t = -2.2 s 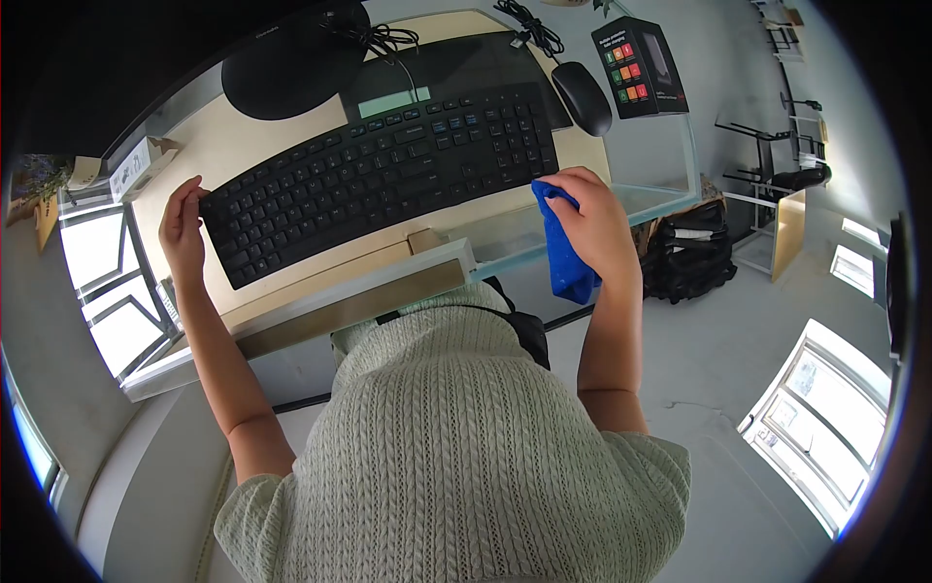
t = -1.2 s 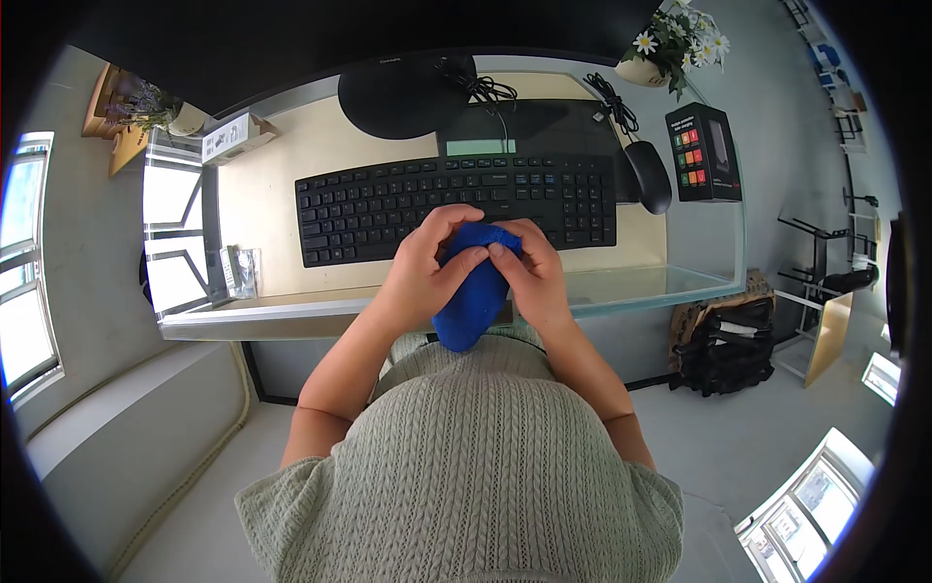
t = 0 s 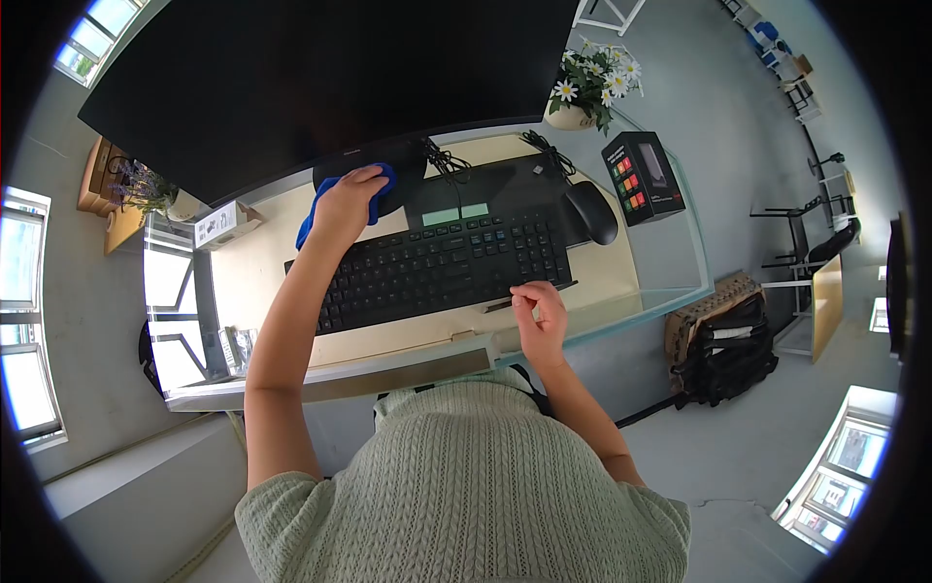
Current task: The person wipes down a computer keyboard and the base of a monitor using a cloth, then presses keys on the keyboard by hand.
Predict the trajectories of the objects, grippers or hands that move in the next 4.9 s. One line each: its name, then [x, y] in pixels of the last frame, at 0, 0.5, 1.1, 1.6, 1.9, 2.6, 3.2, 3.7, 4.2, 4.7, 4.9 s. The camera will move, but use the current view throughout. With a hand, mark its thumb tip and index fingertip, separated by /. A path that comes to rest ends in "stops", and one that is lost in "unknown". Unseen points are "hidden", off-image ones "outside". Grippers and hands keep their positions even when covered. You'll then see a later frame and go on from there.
blue cleaning cloth: [335, 204] [318, 214] [400, 286] [402, 300] [408, 294] [403, 273] [403, 280] [406, 280] [399, 286] [386, 288] [381, 291]
left hand: [363, 194]/[384, 178] [351, 197]/[368, 186] [444, 268]/[460, 253] [431, 260]/[432, 241] [427, 242]/[424, 235] [454, 242]/[452, 232] [451, 250]/[447, 239] [456, 252]/[453, 241] [442, 251]/[440, 241] [431, 250]/[427, 243] [425, 252]/[422, 243]

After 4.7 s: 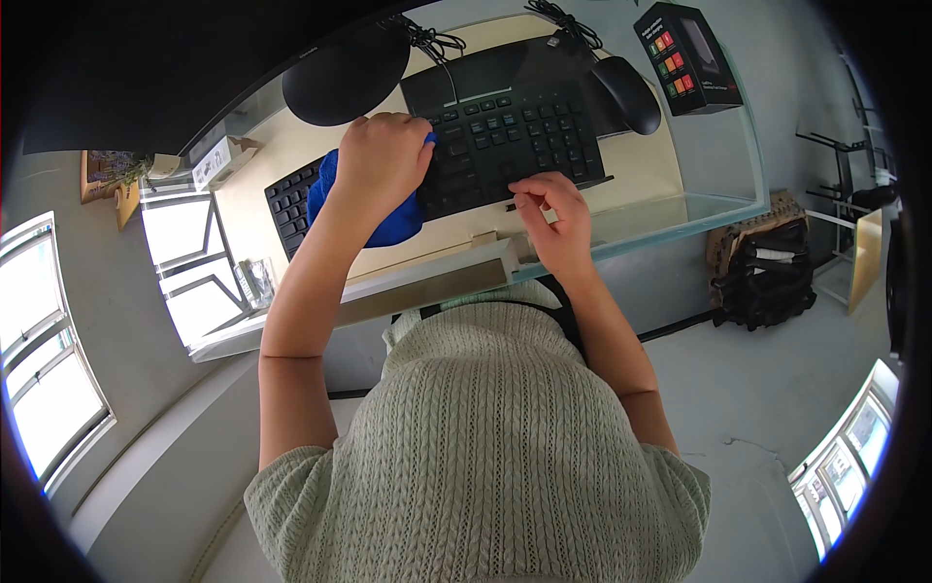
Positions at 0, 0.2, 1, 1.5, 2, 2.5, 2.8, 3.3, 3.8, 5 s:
blue cleaning cloth: [373, 198] [367, 202] [313, 228] [339, 203] [360, 183] [319, 204] [285, 223] [253, 254] [240, 291] [277, 307]
left hand: [422, 146]/[418, 138] [415, 149]/[410, 139] [349, 171]/[342, 160] [381, 141]/[374, 128] [416, 130]/[411, 120] [364, 150]/[358, 140] [323, 168]/[315, 158] [268, 200]/[261, 191] [231, 246]/[225, 239] [281, 264]/[276, 252]

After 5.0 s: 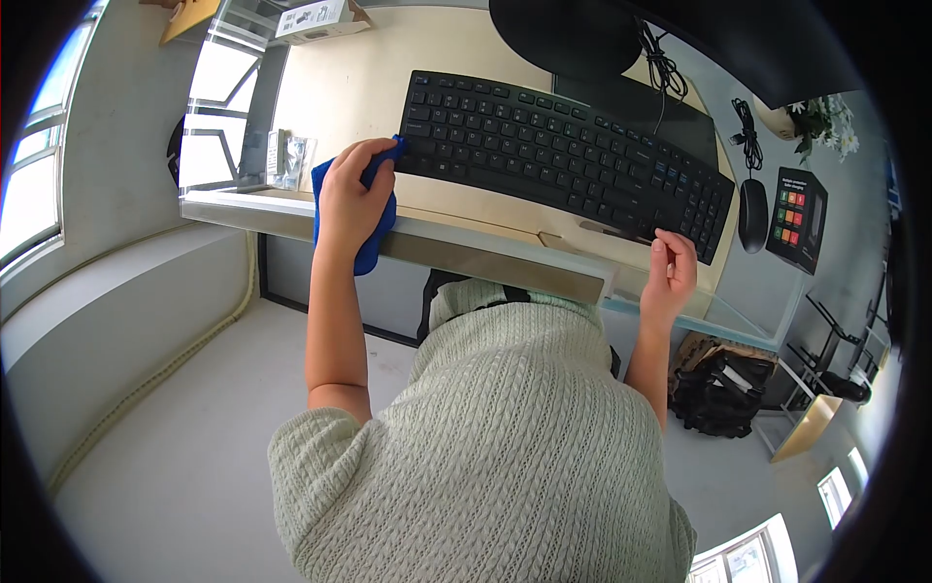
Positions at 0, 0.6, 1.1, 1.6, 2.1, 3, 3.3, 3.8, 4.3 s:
blue cleaning cloth: [357, 206] [438, 202] [536, 231] [555, 238] [588, 268] [586, 275] [599, 267] [584, 291] [574, 305]
left hand: [391, 161]/[391, 144] [436, 147]/[440, 131] [475, 147]/[502, 133] [537, 243]/[538, 203] [578, 252]/[567, 227] [584, 272]/[590, 248] [582, 270]/[593, 245] [589, 327]/[627, 260] [574, 293]/[582, 276]
right hand: [656, 241]/[658, 232] [656, 249]/[659, 240] [567, 254]/[576, 208] [593, 251]/[601, 222] [610, 257]/[625, 239] [601, 269]/[614, 263] [602, 270]/[618, 254] [583, 319]/[606, 295] [585, 296]/[608, 281]

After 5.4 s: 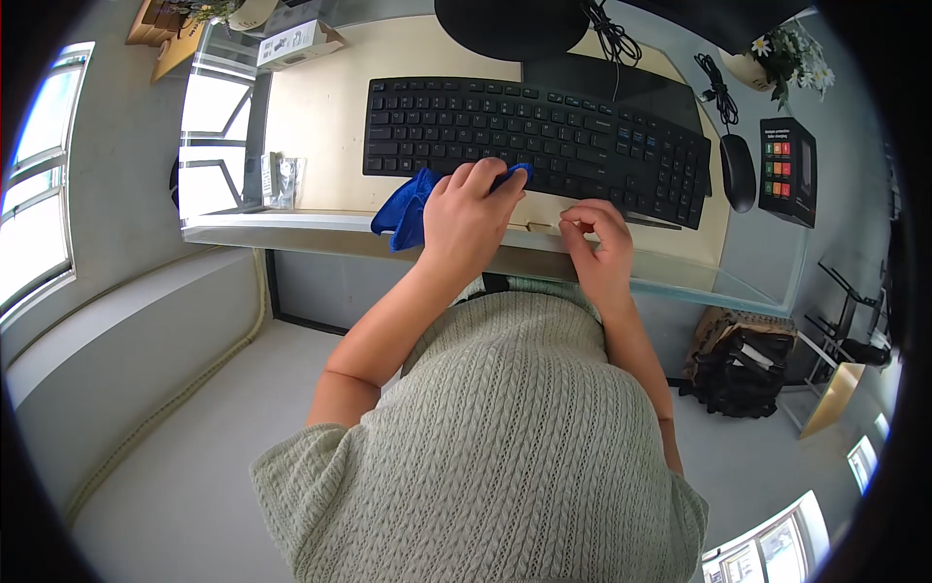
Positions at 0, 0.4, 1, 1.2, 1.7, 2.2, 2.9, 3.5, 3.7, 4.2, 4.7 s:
blue cleaning cloth: [430, 206] [303, 231] [352, 189] [364, 189] [371, 171] [354, 171] [292, 187] [364, 149] [389, 139] [380, 142] [340, 157]
left hand: [519, 194]/[524, 177] [338, 183]/[332, 174] [420, 151]/[433, 138] [436, 150]/[445, 136] [447, 144]/[442, 132] [439, 145]/[433, 138] [356, 142]/[350, 139] [466, 122]/[461, 114] [502, 129]/[494, 121] [487, 128]/[478, 120] [434, 124]/[425, 119]

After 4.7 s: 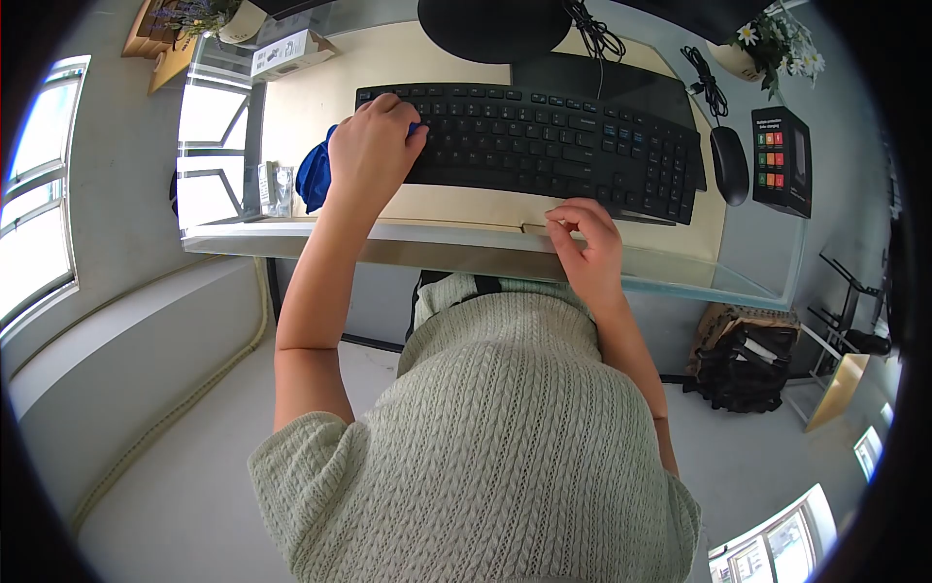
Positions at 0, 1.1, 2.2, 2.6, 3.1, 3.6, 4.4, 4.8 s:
blue cleaning cloth: [329, 166] [356, 140] [455, 128] [425, 129] [369, 140] [329, 148] [363, 141] [458, 153]
left hand: [420, 130]/[410, 125] [440, 104]/[432, 95] [566, 128]/[558, 119] [536, 120]/[526, 115] [471, 113]/[460, 108] [402, 113]/[393, 111] [397, 115]/[389, 110] [580, 152]/[574, 147]

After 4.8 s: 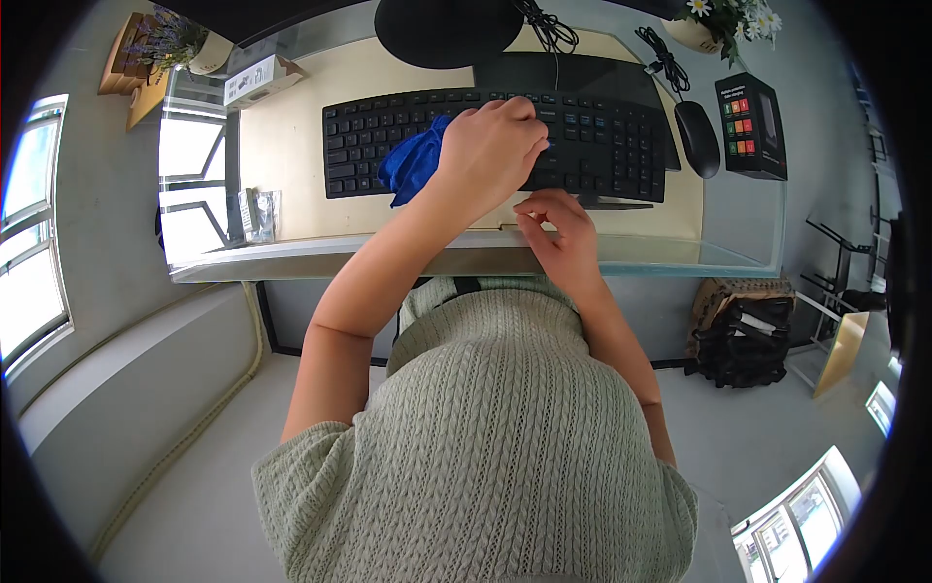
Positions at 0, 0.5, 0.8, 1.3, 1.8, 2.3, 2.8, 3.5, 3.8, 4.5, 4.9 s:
blue cleaning cloth: [422, 159] [390, 169] [349, 180] [291, 190] [295, 176] [389, 185] [324, 203] [264, 227] [306, 220] stops
left hand: [541, 143]/[536, 139] [496, 137]/[489, 135] [438, 137]/[428, 133] [346, 146]/[337, 144] [322, 148]/[308, 149] [491, 152]/[477, 146] [394, 154]/[382, 151] [309, 168]/[302, 172] [363, 170]/[354, 168] [393, 177]/[387, 174] [388, 177]/[383, 174]

